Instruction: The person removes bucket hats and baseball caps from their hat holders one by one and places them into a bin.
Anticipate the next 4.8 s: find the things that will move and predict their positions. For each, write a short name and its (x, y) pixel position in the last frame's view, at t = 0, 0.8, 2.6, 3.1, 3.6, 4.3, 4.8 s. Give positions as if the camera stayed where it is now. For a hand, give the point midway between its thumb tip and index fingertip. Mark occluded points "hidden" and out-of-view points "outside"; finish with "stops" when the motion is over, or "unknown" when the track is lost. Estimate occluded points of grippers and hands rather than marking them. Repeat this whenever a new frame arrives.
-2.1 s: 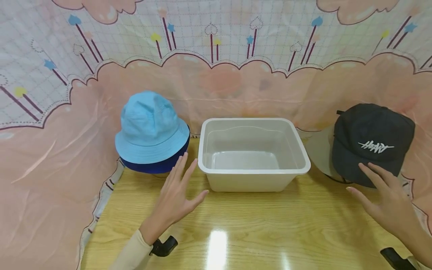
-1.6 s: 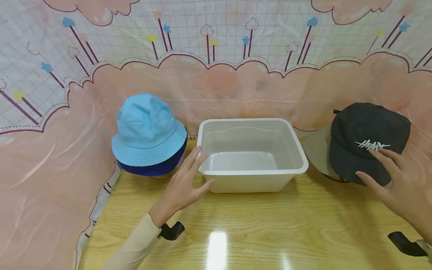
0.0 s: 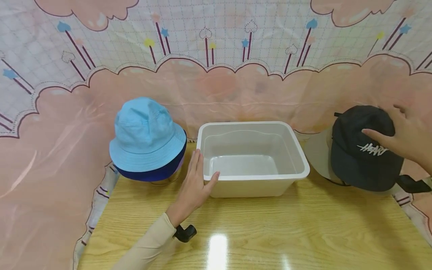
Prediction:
black baseball cap with white logo: (367, 145) (364, 142) hidden hidden hidden (333, 106) (307, 110)

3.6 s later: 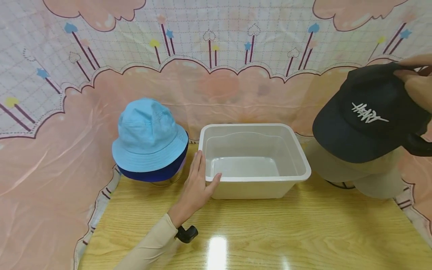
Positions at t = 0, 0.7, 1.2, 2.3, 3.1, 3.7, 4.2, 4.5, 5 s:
black baseball cap with white logo: hidden (333, 109) (307, 113) (264, 142) (250, 157) (253, 162) (256, 164) stops

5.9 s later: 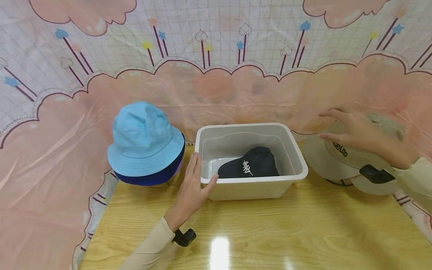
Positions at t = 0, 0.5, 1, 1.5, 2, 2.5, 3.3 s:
khaki Colorado baseball cap: (349, 155) (349, 155) (353, 147) stops
right hand: (314, 126) (330, 121) (344, 120) (354, 126) (357, 125) (363, 120) (368, 123)

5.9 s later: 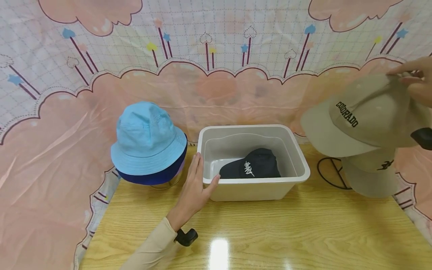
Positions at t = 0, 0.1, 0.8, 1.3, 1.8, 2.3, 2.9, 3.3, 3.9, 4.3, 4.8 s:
khaki Colorado baseball cap: hidden (361, 116) (326, 117) (297, 122) (270, 134) (254, 145) (250, 157) (250, 159) stops

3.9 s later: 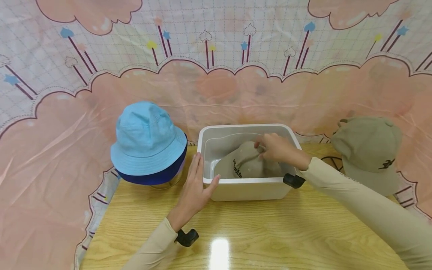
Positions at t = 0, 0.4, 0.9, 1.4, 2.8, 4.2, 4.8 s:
right hand: (252, 152) (254, 151) (259, 140) (272, 133) (333, 128) (358, 125) (364, 122)

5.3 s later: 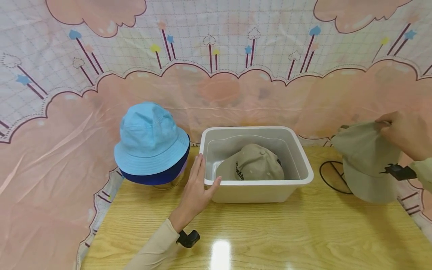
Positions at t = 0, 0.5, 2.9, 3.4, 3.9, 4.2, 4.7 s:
olive baseball cap with black emblem: (369, 157) (371, 158) hidden (371, 127) (347, 121) (326, 121) (287, 129)

